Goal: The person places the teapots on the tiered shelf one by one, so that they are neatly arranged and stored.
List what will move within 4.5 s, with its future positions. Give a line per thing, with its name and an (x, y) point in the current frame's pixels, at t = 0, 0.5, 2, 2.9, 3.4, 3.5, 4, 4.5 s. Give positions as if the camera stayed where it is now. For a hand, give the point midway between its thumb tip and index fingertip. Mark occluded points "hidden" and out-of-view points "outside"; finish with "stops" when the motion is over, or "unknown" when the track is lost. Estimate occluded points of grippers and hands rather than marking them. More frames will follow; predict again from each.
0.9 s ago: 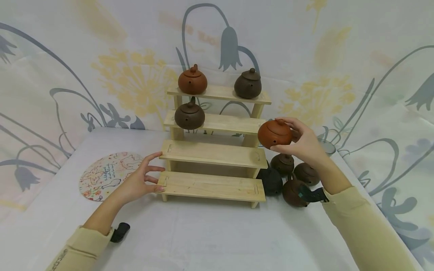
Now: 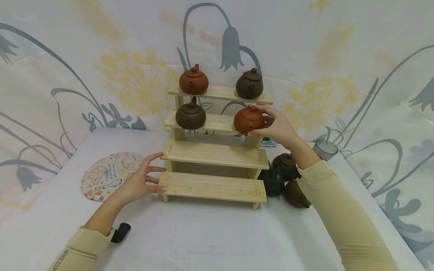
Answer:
round reddish-brown clay teapot: (296, 195) (296, 195) (296, 195) (296, 195) (299, 196) (300, 196) (305, 195) (282, 182)
right hand: (251, 119) (254, 117) (297, 166) (297, 195) (297, 195) (298, 195) (302, 194) (279, 182)

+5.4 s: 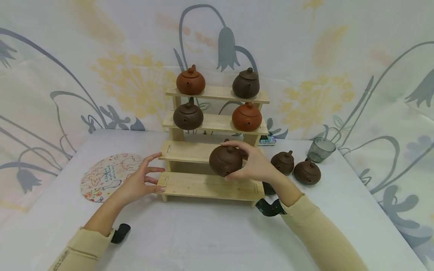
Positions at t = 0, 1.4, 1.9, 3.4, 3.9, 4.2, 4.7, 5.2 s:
round reddish-brown clay teapot: (226, 160) (185, 148) stops
right hand: (225, 161) (187, 147) (211, 151) (269, 165) (287, 169) (296, 169) (310, 168) (312, 168)

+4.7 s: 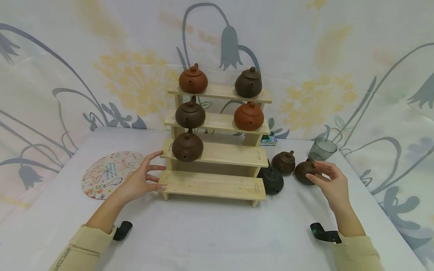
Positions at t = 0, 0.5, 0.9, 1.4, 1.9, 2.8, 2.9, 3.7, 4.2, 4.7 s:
squat brown clay teapot: (307, 172) (307, 172) (309, 172) (309, 172) (311, 166) (283, 159) (279, 159) (251, 154) (247, 150) (246, 150)
right hand: (311, 168) (313, 168) (307, 171) (306, 171) (308, 164) (282, 158) (278, 158) (250, 154) (247, 150) (262, 151)

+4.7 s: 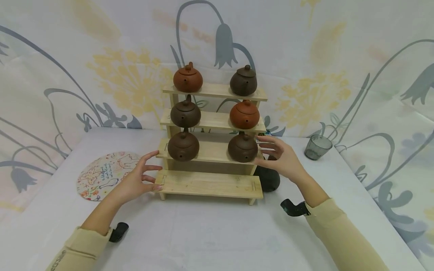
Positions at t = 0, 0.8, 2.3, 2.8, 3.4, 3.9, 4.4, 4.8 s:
dark brown clay teapot: (283, 158) (283, 158) (280, 159) (279, 160) (280, 160) (287, 159) (277, 176) (260, 183)
right hand: (258, 150) (282, 161) (283, 159) (280, 159) (280, 159) (287, 158) (278, 174) (260, 183)

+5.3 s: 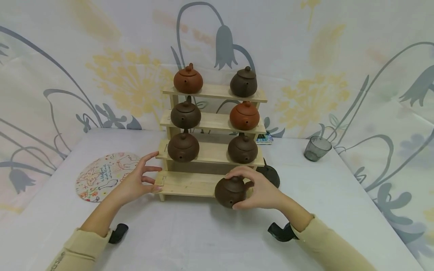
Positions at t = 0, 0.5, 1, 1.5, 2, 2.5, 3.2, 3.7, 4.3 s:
dark brown clay teapot: (231, 192) (205, 190) (188, 184) (185, 183) (178, 184) stops
right hand: (231, 191) (205, 190) (189, 183) (187, 181) (180, 183) (180, 184) (212, 191) (247, 190) (272, 185)

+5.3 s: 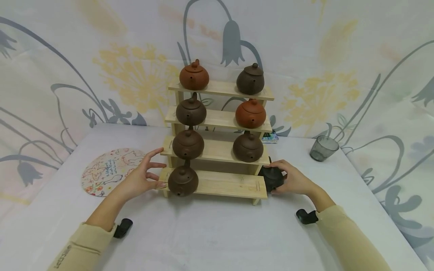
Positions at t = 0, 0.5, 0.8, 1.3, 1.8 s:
black clay teapot: (273, 178) (279, 182) (282, 183) (269, 196) (246, 192)
right hand: (270, 179) (277, 184) (282, 185) (270, 197) (248, 195)

